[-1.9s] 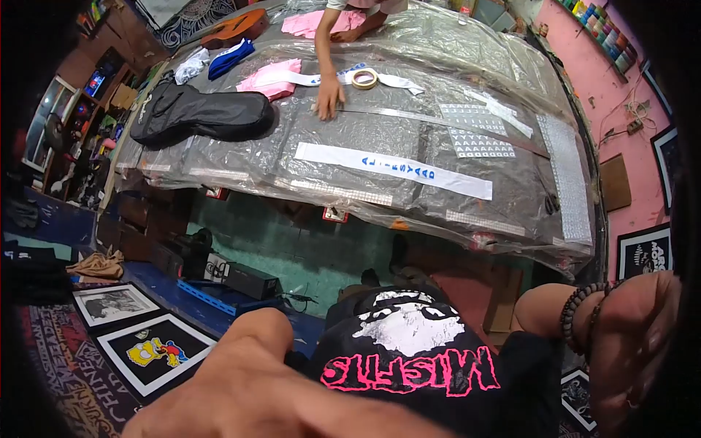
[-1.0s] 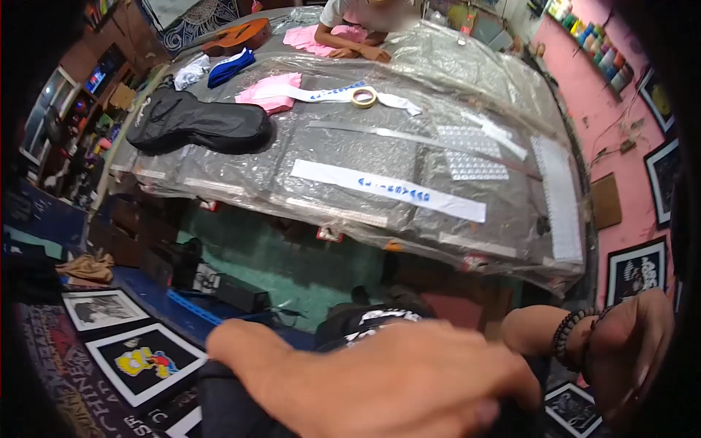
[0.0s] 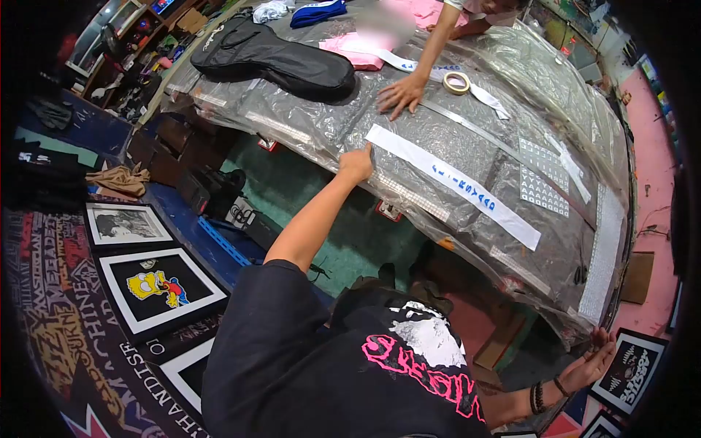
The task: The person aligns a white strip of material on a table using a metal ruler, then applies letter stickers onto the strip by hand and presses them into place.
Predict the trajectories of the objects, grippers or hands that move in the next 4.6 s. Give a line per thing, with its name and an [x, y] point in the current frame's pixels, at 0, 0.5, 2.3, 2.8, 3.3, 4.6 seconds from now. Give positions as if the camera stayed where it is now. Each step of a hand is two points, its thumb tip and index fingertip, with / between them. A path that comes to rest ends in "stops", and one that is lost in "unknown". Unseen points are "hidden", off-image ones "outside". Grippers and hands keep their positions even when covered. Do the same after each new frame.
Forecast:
left hand: [364, 161]/[366, 143] [367, 159]/[370, 143] [341, 350]/[357, 320] [342, 340]/[350, 321] [342, 338]/[352, 322] [332, 340]/[345, 327]
right hand: [610, 347]/[611, 331] [604, 333]/[605, 319] [592, 410]/[578, 398] [518, 289]/[525, 292] [520, 288]/[519, 290] [518, 280]/[519, 288]

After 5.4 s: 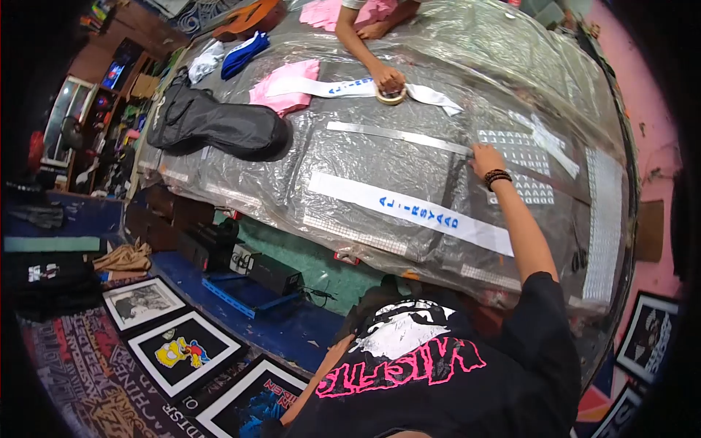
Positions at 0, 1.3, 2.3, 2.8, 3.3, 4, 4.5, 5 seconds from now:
long metal ruler: [471, 152] [455, 229] [446, 229] stops
left hand: [354, 349]/[359, 333] [368, 277]/[364, 263] [365, 295]/[362, 287] [364, 297]/[361, 288] [364, 300]/[361, 291] stops
right hand: [473, 162]/[474, 150] [472, 225]/[472, 218] [457, 228]/[455, 218] stops

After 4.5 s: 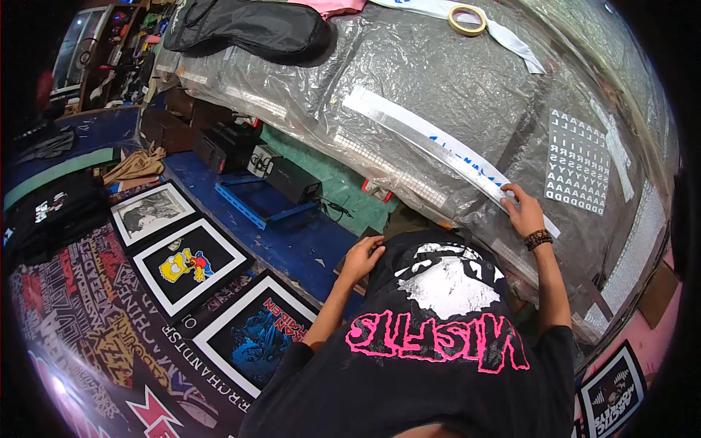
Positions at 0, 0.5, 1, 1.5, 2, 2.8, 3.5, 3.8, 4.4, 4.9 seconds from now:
long metal ruler: [489, 188] [490, 188] [493, 191] [491, 189] [489, 189] [493, 189] [402, 254] [451, 284] [575, 309] [580, 293]
left hand: [383, 248]/[381, 237] [383, 249]/[381, 238] [383, 247]/[382, 236] [383, 247]/[381, 236] [382, 248]/[381, 237] [374, 248]/[373, 239] [260, 143]/[278, 130] [328, 165]/[339, 166] [516, 224]/[513, 234] [517, 215]/[514, 226]
right hand: [505, 200]/[506, 188] [509, 201]/[509, 189] [511, 204]/[511, 192] [508, 201]/[509, 190] [508, 201]/[508, 189] [513, 203]/[514, 191] [427, 282]/[440, 274] [485, 321]/[500, 330] [586, 321]/[589, 339] [588, 301]/[593, 315]

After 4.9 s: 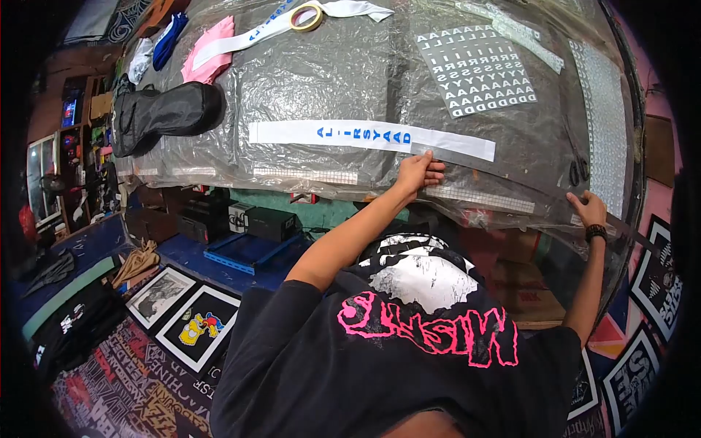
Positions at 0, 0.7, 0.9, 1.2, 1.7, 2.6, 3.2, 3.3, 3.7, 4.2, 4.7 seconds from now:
long metal ruler: [551, 189] [553, 182] [553, 181] [553, 181] [555, 180] [540, 187] [385, 134] [369, 126] [372, 97] [486, 109] [508, 118]
left hand: [430, 150]/[437, 162] [430, 150]/[437, 162] [430, 150]/[437, 162] [430, 150]/[437, 162] [430, 150]/[437, 162] [424, 154]/[432, 166] [209, 152]/[225, 142] [206, 160]/[221, 147] [224, 216]/[234, 211] [184, 204]/[200, 216] [96, 318]/[103, 321]
right hand: [570, 194]/[587, 206] [564, 186]/[580, 193] [564, 185]/[580, 192] [564, 183]/[580, 192] [565, 182]/[580, 190] [572, 192]/[587, 201] [500, 154]/[527, 158] [491, 152]/[517, 157] [480, 164]/[495, 190] [500, 264]/[485, 274] [483, 263]/[472, 275]

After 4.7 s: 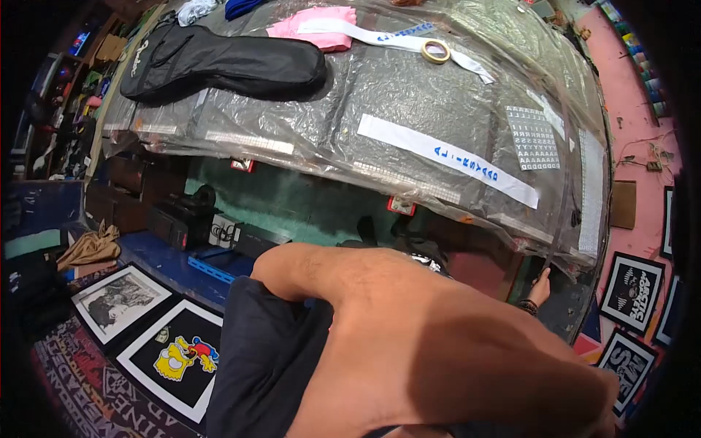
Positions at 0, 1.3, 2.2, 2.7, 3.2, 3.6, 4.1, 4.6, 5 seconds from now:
long metal ruler: [571, 175] [601, 222] [602, 197] [595, 216] [595, 214] [583, 208] [580, 197] [569, 167] [560, 153]
left hand: [234, 370]/[469, 338] [617, 408]/[600, 405] [375, 296]/[367, 296] [387, 286]/[381, 283] [391, 286]/[387, 283] [378, 292]/[375, 289] [370, 287]/[365, 283] [351, 278]/[347, 274] [330, 257]/[327, 254]
right hand: [549, 267]/[536, 280] [569, 290]/[560, 293] [568, 283]/[557, 287] [568, 288]/[557, 295] [565, 290]/[557, 290] [561, 287]/[552, 290] [558, 277]/[548, 284] [549, 271]/[540, 276] [534, 273]/[523, 278]

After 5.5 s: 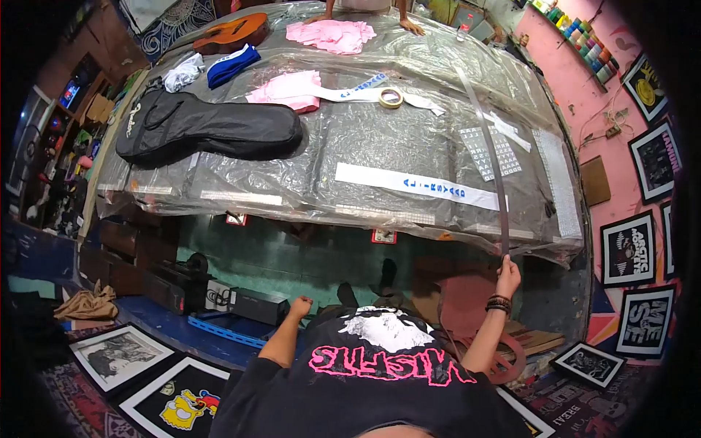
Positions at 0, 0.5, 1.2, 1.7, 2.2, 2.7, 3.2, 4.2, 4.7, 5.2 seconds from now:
long metal ruler: [493, 153] [479, 151] [491, 158] [503, 144] [515, 129] [524, 149] [523, 153] [517, 146] stops
left hand: [313, 300]/[310, 301] [312, 304]/[309, 305] [315, 301]/[312, 303] [321, 275]/[319, 274] [413, 209]/[408, 198] [423, 206]/[416, 182] stops
right hand: [508, 255]/[500, 264] [499, 250]/[491, 258] [506, 256]/[498, 264] [519, 243]/[511, 252] [534, 227]/[527, 235] [538, 237]/[530, 245] [536, 239]/[529, 247] [534, 237]/[526, 246] stops

